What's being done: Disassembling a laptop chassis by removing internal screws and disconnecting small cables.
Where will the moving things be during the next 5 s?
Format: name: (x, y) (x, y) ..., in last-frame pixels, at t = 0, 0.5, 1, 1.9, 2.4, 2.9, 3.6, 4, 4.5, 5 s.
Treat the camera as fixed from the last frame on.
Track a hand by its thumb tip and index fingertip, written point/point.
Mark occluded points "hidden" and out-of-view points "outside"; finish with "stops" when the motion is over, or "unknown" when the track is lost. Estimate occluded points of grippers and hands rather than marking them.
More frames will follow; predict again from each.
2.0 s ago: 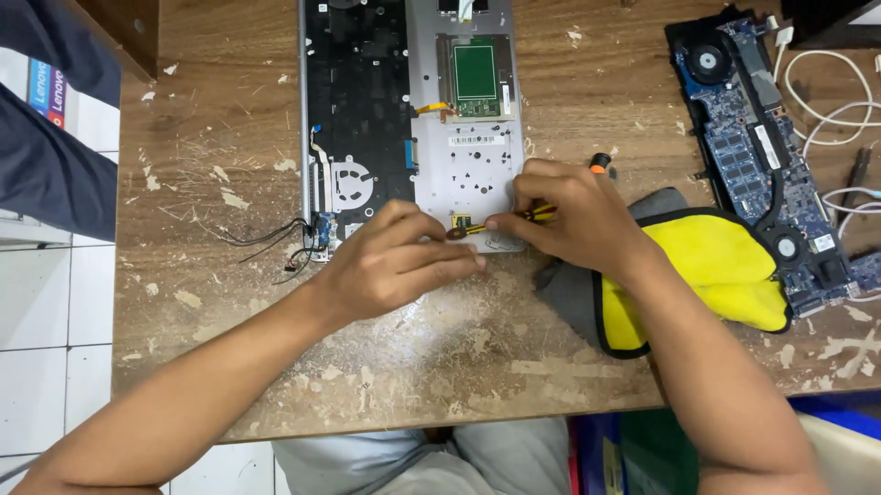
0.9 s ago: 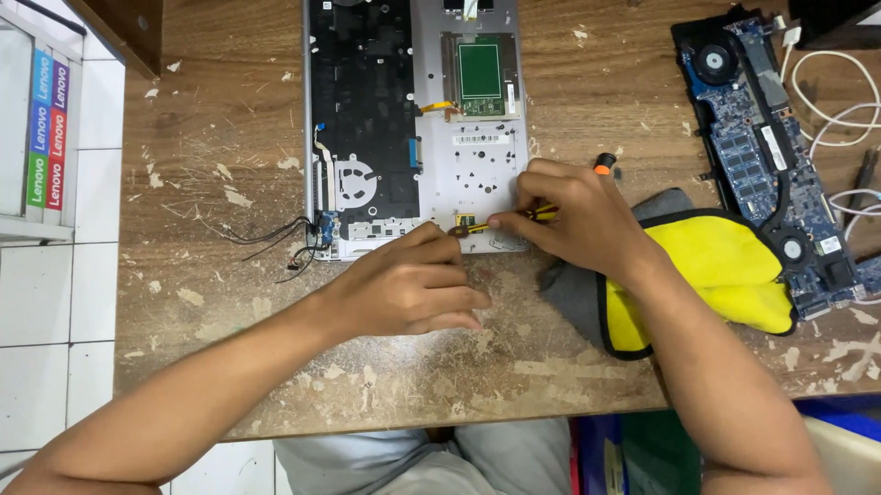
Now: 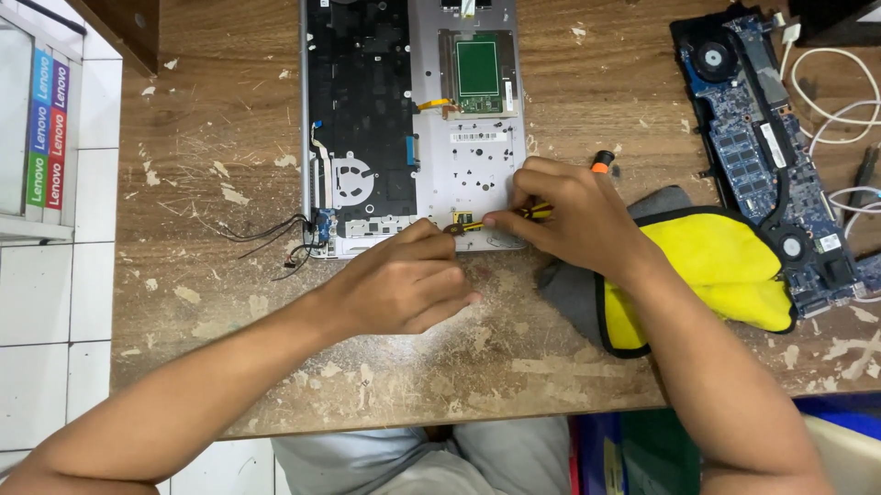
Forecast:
yellow and brown pry tool: (513, 216) (517, 215) (519, 211) (520, 220) (525, 217) (537, 215) (544, 212) (524, 206) (518, 214) (523, 201)
left hand: (483, 297)/(457, 297) (466, 294)/(495, 304) (480, 289)/(479, 293) (466, 265)/(458, 209) (461, 254)/(459, 220) (459, 255)/(460, 224) (463, 257)/(461, 221) (466, 256)/(465, 199) (464, 258)/(464, 196) (464, 258)/(463, 204)
right hand: (492, 219)/(520, 212) (496, 219)/(527, 209) (497, 213)/(532, 206) (503, 223)/(536, 215) (509, 221)/(543, 215) (516, 221)/(554, 211) (524, 214)/(568, 207) (504, 210)/(551, 204) (495, 216)/(540, 211) (500, 203)/(545, 202)

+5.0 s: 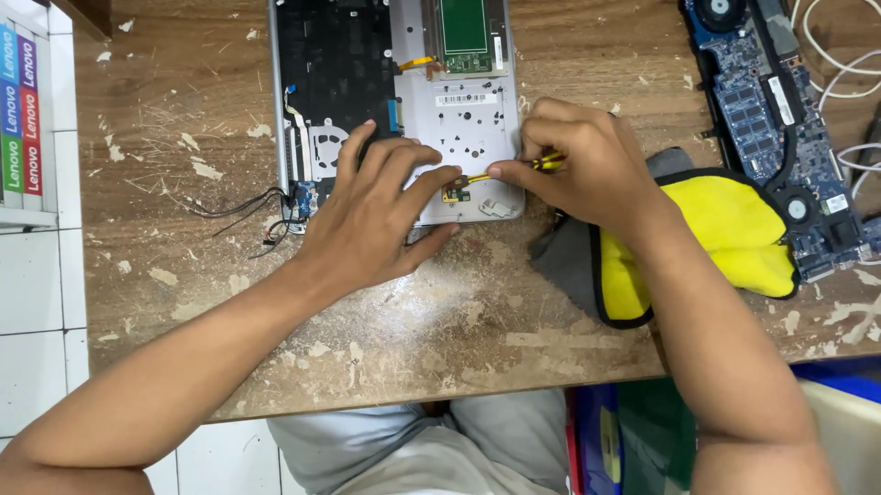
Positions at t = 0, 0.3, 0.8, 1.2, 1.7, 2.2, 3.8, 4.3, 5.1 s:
left hand: (457, 230)/(454, 172) (456, 231)/(456, 178) (456, 231)/(454, 176) (457, 231)/(455, 178) (456, 231)/(455, 177) (456, 229)/(455, 183) (448, 228)/(446, 191) (456, 228)/(456, 185) (454, 225)/(449, 164)
right hand: (493, 171)/(541, 169) (492, 171)/(538, 170) (487, 171)/(531, 170) (484, 172)/(530, 173) (482, 175)/(528, 174) (487, 172)/(523, 167) unknown

